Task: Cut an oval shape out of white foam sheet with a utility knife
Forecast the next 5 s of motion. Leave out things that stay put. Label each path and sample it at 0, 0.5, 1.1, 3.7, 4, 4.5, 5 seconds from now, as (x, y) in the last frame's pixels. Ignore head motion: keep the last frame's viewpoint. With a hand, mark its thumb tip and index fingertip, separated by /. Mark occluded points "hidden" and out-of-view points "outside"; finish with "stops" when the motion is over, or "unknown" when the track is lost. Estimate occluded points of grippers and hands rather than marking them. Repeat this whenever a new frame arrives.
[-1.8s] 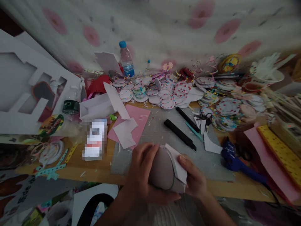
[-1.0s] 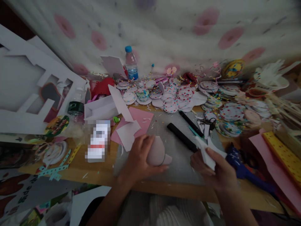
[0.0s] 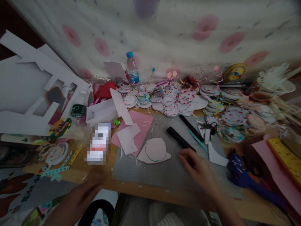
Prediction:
white foam piece with oval template: (155, 150) (157, 154) (161, 176) (154, 152) (152, 158) (152, 159) (144, 161)
large black utility knife: (182, 141) (182, 141) (182, 141) (182, 141) (183, 140) (209, 138) (193, 151)
left hand: (111, 184)/(113, 178) (161, 154)/(159, 144) (158, 154)/(156, 153) (150, 165)/(158, 150) (155, 161)/(156, 144) (157, 160)/(157, 159) (142, 156)/(141, 154)
right hand: (179, 157)/(179, 157) (169, 161)/(170, 158) (177, 156)/(180, 171) unknown

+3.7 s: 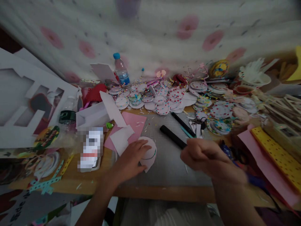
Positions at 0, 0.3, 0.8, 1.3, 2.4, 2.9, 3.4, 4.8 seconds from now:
white foam piece with oval template: (147, 153) (146, 159) (144, 160) (136, 163) (156, 171) (150, 165) (150, 159) (156, 165)
large black utility knife: (175, 139) (175, 138) (196, 133) (185, 147) (166, 157) (176, 155) (167, 166) (168, 163)
left hand: (144, 166)/(151, 150) (150, 161)/(149, 144) (150, 160)/(150, 160) (134, 158)/(133, 156) unknown

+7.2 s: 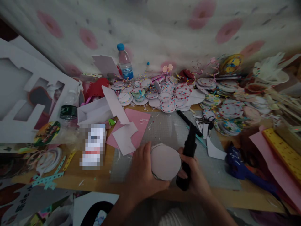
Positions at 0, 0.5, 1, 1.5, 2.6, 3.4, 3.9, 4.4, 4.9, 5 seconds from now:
white foam piece with oval template: (165, 163) (158, 157) (156, 157) (151, 151) (163, 151) (167, 148) (163, 148) (151, 166) (157, 185) (156, 172)
large black utility knife: (188, 157) (190, 160) (191, 154) (182, 167) (178, 161) (180, 162) (176, 159) (190, 163) (175, 160) (178, 161)
left hand: (164, 177)/(152, 143) (154, 158)/(153, 155) (151, 152)/(148, 159) (148, 150)/(147, 155) (157, 155)/(158, 160) (157, 152)/(161, 156) (157, 151)/(158, 157) (151, 153)/(149, 156) (157, 169)/(155, 165) (153, 160)/(152, 157)
right hand: (178, 154)/(180, 156) (180, 159)/(178, 162) (180, 149)/(181, 150) (181, 170)/(173, 157) (184, 171)/(176, 163) (186, 174)/(179, 170) (178, 166)/(173, 165) (179, 159)/(176, 153) (168, 164)/(166, 156) (170, 156)/(170, 152)

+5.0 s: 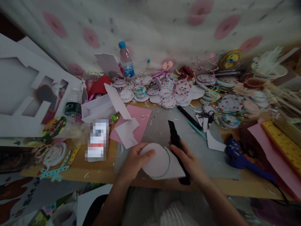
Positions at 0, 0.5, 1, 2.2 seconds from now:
white foam piece with oval template: (158, 161) (156, 146) hidden (154, 155)
large black utility knife: (178, 151) (182, 164) (176, 161) (174, 158)
left hand: (154, 150)/(154, 148) (157, 155)/(157, 142) unknown
right hand: (171, 146)/(171, 143) (171, 156)/(175, 155) (176, 166)/(170, 155) (175, 163)/(169, 149)

